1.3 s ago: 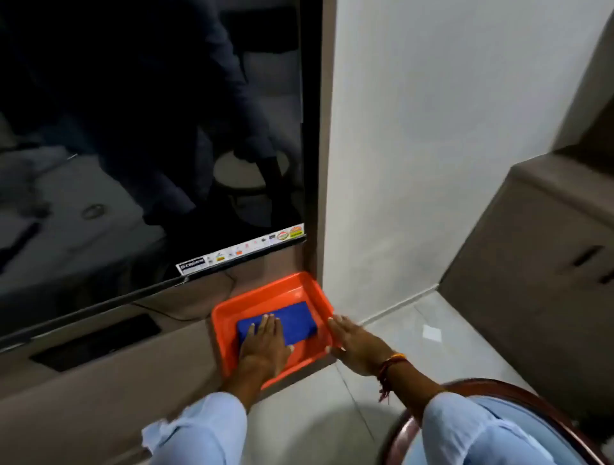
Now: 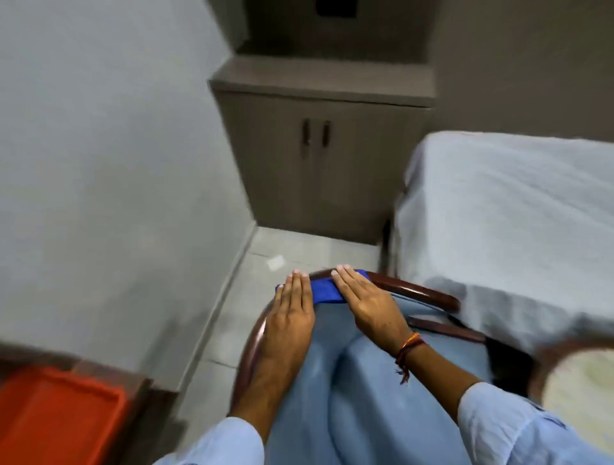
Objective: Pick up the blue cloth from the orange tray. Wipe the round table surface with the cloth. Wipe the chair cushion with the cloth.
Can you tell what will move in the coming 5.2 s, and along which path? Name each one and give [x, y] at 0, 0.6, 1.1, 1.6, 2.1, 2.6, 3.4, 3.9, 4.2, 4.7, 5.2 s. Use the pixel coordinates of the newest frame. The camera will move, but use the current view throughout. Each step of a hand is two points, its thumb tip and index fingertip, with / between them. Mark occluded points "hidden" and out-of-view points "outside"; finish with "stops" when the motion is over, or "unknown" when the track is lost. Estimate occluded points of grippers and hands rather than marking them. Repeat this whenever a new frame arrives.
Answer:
blue cloth: [324, 290] [570, 431] [593, 434] [567, 425] outside [547, 409] [431, 380] [426, 462] [437, 408] [412, 380] [363, 358]
left hand: [296, 314]/[301, 288] [529, 407]/[540, 398] [517, 377]/[543, 360] [468, 297]/[442, 274] [469, 298]/[439, 276] [467, 298]/[439, 276] [389, 289]/[365, 257] [390, 290]/[362, 258] [391, 290]/[363, 259] [387, 293]/[372, 259] [320, 315]/[315, 277]
right hand: [368, 304]/[339, 275] [596, 461]/[581, 429] [566, 453]/[575, 430] [539, 396]/[549, 377] outside/[546, 442] [521, 379]/[540, 361] [412, 375]/[413, 351] outside/[399, 444] [420, 407]/[423, 378] [384, 383]/[390, 354] [366, 340]/[368, 334]

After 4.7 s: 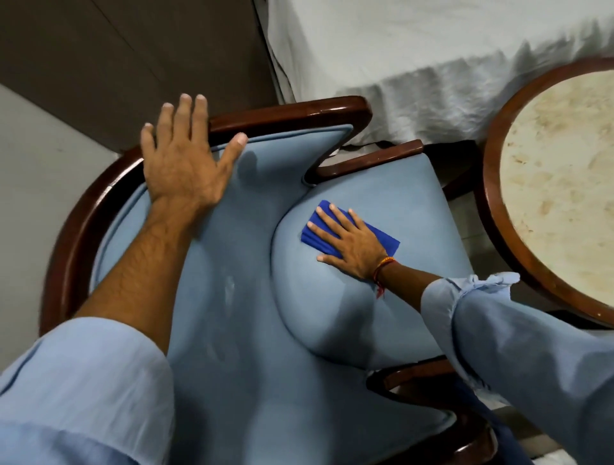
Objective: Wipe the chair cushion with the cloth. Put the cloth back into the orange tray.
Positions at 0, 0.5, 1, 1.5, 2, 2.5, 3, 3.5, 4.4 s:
blue cloth: [347, 236] [277, 244] [249, 361] [212, 262] [239, 396] [217, 275] [212, 253] outside outside
left hand: [242, 135]/[196, 92] [144, 226]/[101, 169] [143, 223]/[100, 167] [142, 225]/[101, 167] [139, 223]/[101, 167] [138, 224]/[101, 167] [81, 206]/[109, 229] outside outside
right hand: [320, 256]/[315, 220] [271, 221]/[276, 212] [248, 392]/[228, 358] [183, 271]/[198, 233] [233, 453]/[204, 398] [183, 273]/[211, 240] [203, 260]/[200, 241] outside outside

